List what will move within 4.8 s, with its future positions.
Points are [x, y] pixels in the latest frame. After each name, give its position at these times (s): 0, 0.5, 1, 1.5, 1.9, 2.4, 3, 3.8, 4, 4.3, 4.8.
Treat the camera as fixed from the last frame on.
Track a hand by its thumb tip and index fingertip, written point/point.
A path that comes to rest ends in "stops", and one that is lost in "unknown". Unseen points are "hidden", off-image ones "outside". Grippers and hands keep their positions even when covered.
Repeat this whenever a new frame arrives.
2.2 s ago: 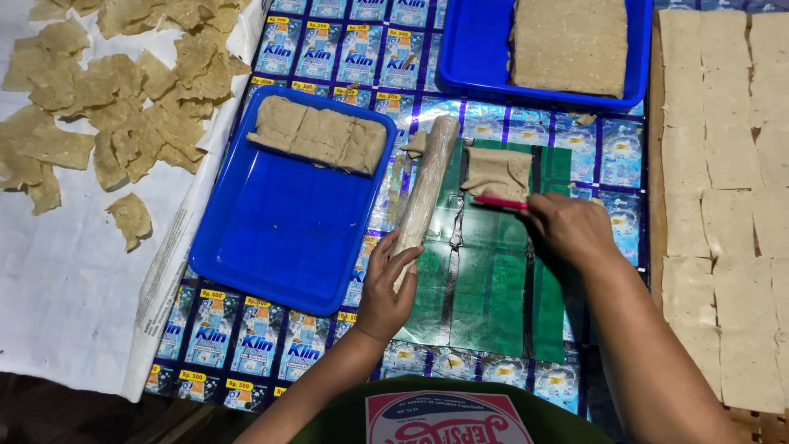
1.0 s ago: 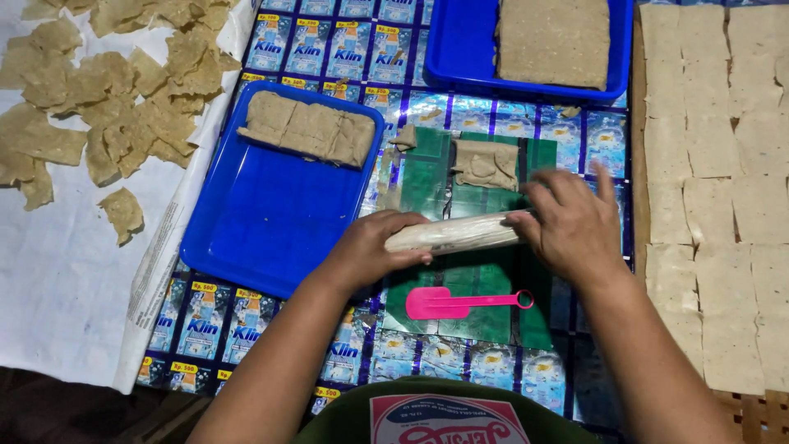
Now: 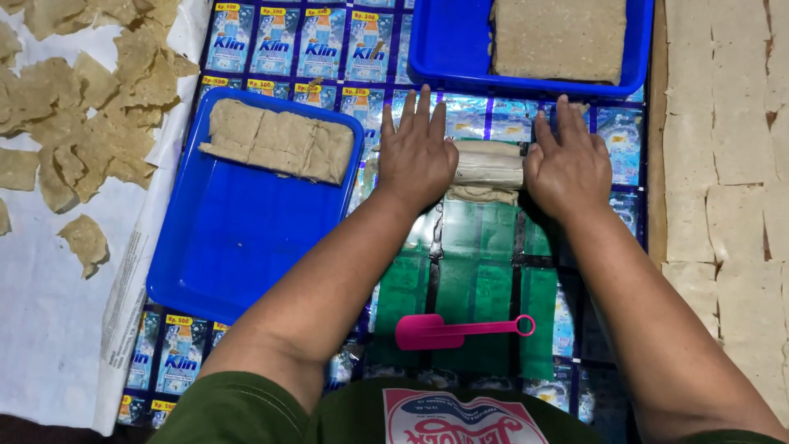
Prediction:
plastic-wrapped rolling pin: [488, 168] [484, 167] [479, 180] [483, 166] [477, 170] [473, 198] [472, 199] [450, 209] [457, 196] [476, 191] [465, 179]
sheet of beige dough: [486, 173] [481, 173] [480, 161] [481, 172] [476, 169] [476, 173] [474, 188] [475, 177] [479, 176] [493, 177] [469, 174]
left hand: [447, 143]/[436, 103] [446, 145]/[438, 107] [440, 145]/[435, 107] [443, 120]/[423, 75] [431, 146]/[422, 96] [434, 200]/[426, 165] [441, 182]/[426, 150] [437, 157]/[444, 117] [455, 161]/[459, 119] [485, 139]/[475, 93] [429, 151]/[425, 90]
right hand: [536, 149]/[542, 117] [524, 142]/[539, 108] [529, 154]/[542, 167] [530, 125]/[543, 96] [517, 140]/[526, 98] [508, 199]/[532, 157] [506, 185]/[534, 147] [455, 236]/[483, 197] [470, 215]/[509, 175] [485, 237]/[520, 210] [505, 139]/[507, 135]

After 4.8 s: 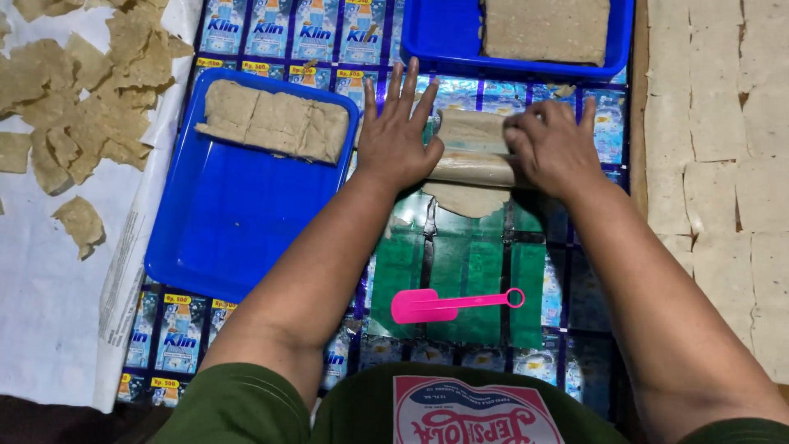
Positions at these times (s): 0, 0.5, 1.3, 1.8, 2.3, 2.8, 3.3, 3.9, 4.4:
plastic-wrapped rolling pin: [469, 168] [463, 183] [461, 195] [469, 165] [469, 159] [465, 161] [462, 197] [456, 220] [454, 158]
sheet of beige dough: [472, 163] [466, 159] [465, 168] [466, 181] [466, 181] [466, 181] [465, 165] [465, 174] [461, 177]
small dough scrap: [574, 192] [574, 192] [574, 192] [574, 192] [568, 195] [496, 223] stops
left hand: [434, 139]/[432, 79] [426, 164]/[421, 128] [429, 181]/[419, 148] [419, 109]/[401, 72] [420, 103]/[400, 68] [420, 104]/[402, 70] [423, 146]/[405, 109] [408, 190]/[400, 156] [408, 84]/[391, 53]
right hand: [509, 128]/[511, 125] [500, 158]/[512, 126] [496, 170]/[510, 133] [604, 116]/[593, 114] [564, 204]/[578, 192] [514, 181]/[515, 150] [511, 219]/[512, 179] [485, 255]/[512, 206] [496, 117]/[512, 77]

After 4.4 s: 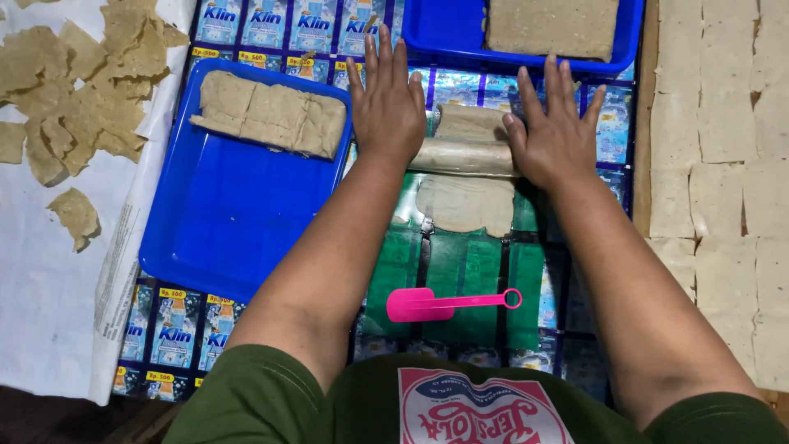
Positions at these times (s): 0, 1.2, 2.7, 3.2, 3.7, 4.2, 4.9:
plastic-wrapped rolling pin: [462, 157] [475, 235] [417, 158] [408, 195] [411, 196] [412, 190] [413, 184]
pink plastic spatula: [449, 303] [449, 303] [456, 315] [483, 315] [525, 310] [517, 284] [522, 222]
left hand: [415, 76]/[397, 42] [426, 247]/[411, 205] [406, 224]/[374, 193] [403, 264]/[386, 226] [406, 262]/[390, 226] [407, 258]/[392, 224] [407, 255]/[392, 221]
right hand: [509, 114]/[527, 70] [503, 270]/[536, 222] [455, 332]/[466, 314] [486, 332]/[500, 323] [518, 317]/[534, 316] [510, 294]/[526, 287] [514, 233]/[533, 225]

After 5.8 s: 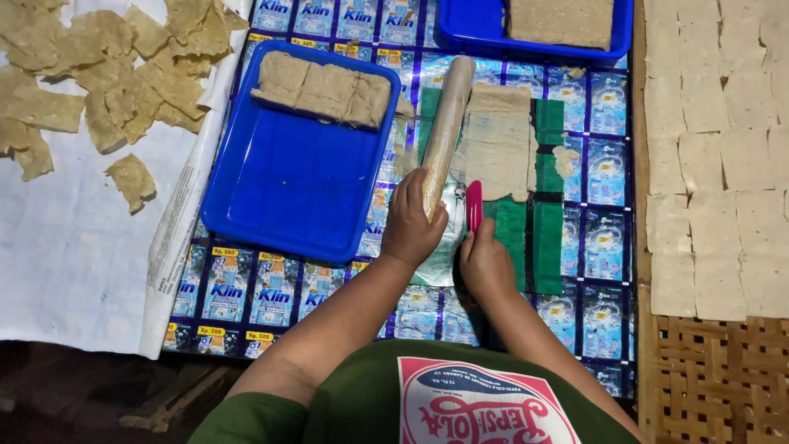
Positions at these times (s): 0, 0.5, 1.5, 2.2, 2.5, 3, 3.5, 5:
pink plastic spatula: [475, 223] [471, 200] [586, 167] [580, 146] [560, 140] [514, 138] [596, 191] [541, 223]
right hand: [471, 237]/[481, 236] [468, 216]/[477, 212] [586, 161]/[587, 154] [557, 154]/[571, 150] [546, 139]/[552, 144] [505, 140]/[507, 143] [584, 190]/[587, 188] [536, 226]/[543, 233]

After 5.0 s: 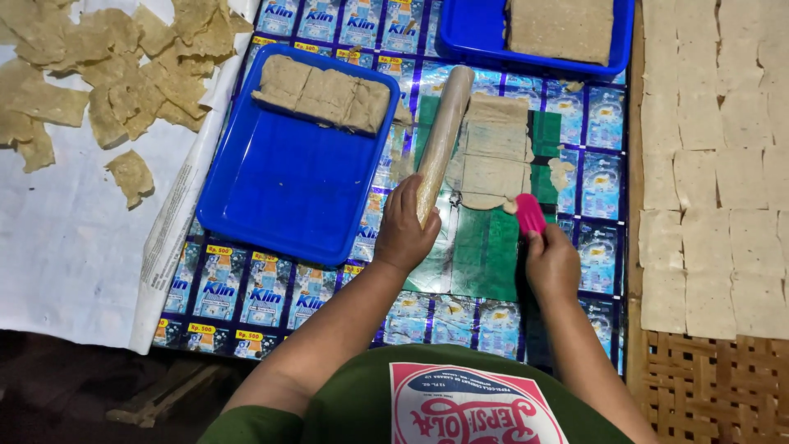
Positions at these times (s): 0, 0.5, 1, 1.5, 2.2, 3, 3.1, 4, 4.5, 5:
pink plastic spatula: [536, 233] [501, 230] [569, 250] [551, 184] [558, 232] [546, 208] [565, 228] [545, 217] [551, 214] [559, 231]
thin rectangular dough piece: [492, 176] [492, 176] [492, 176] [492, 176] [492, 176] [504, 178] [507, 179] [490, 167] [514, 207] [571, 295]
small dough scrap: [510, 206] [483, 207] [462, 221] stops
left hand: [433, 210]/[422, 178] [436, 213]/[424, 180] [436, 214]/[424, 181] [435, 212]/[424, 179] [439, 213]/[417, 173] [509, 200]/[505, 164] [498, 188]/[501, 166] [490, 164]/[487, 156] [501, 196]/[508, 188] [541, 279]/[549, 262]
right hand: [532, 235]/[539, 243] [499, 234]/[503, 238] [564, 258]/[548, 233] [555, 200]/[552, 176] [551, 223]/[552, 241] [539, 198]/[536, 209] [561, 217]/[558, 233] [537, 222]/[543, 229] [561, 195]/[524, 190] [601, 300]/[592, 286]

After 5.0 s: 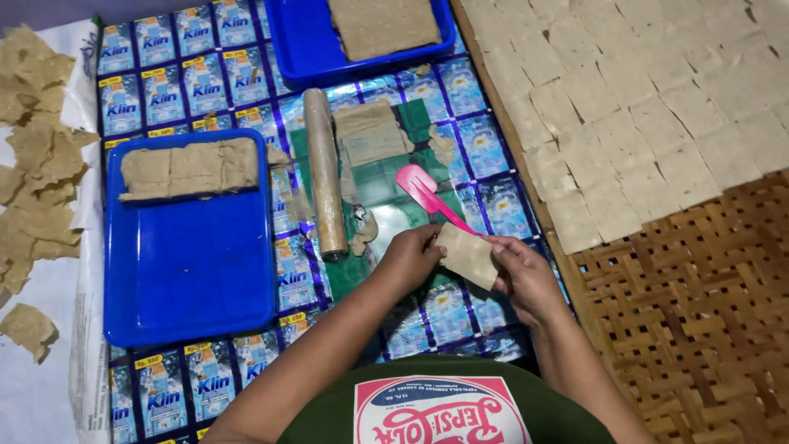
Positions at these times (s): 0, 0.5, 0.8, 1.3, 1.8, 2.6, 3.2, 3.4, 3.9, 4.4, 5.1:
thin rectangular dough piece: [467, 255] [567, 269] [584, 271] [588, 271] [588, 277] [588, 277] [577, 273] [572, 272] [567, 269] [558, 268] [568, 273]
woven bamboo tray with dough squares: [660, 136] [660, 136] [660, 136] [660, 136] [660, 136] [660, 136] [679, 162] [684, 165] [688, 168] [682, 170] [696, 166]
left hand: [441, 252]/[444, 235] [538, 249]/[549, 233] [543, 248]/[551, 234] [520, 271]/[533, 260] [530, 257]/[522, 222] [509, 210]/[494, 201] [514, 204]/[510, 187] [509, 204]/[508, 186] [500, 200]/[500, 185] [500, 204]/[492, 186] [392, 256]/[390, 231]
right hand: [497, 250]/[488, 241] [592, 276]/[588, 264] [598, 290]/[602, 273] [600, 290]/[606, 272] [628, 310]/[641, 289] [719, 396]/[732, 377] [743, 439]/[722, 443] [735, 443]/outside [728, 439]/[706, 442] [715, 435]/[706, 442] [498, 282]/[488, 269]

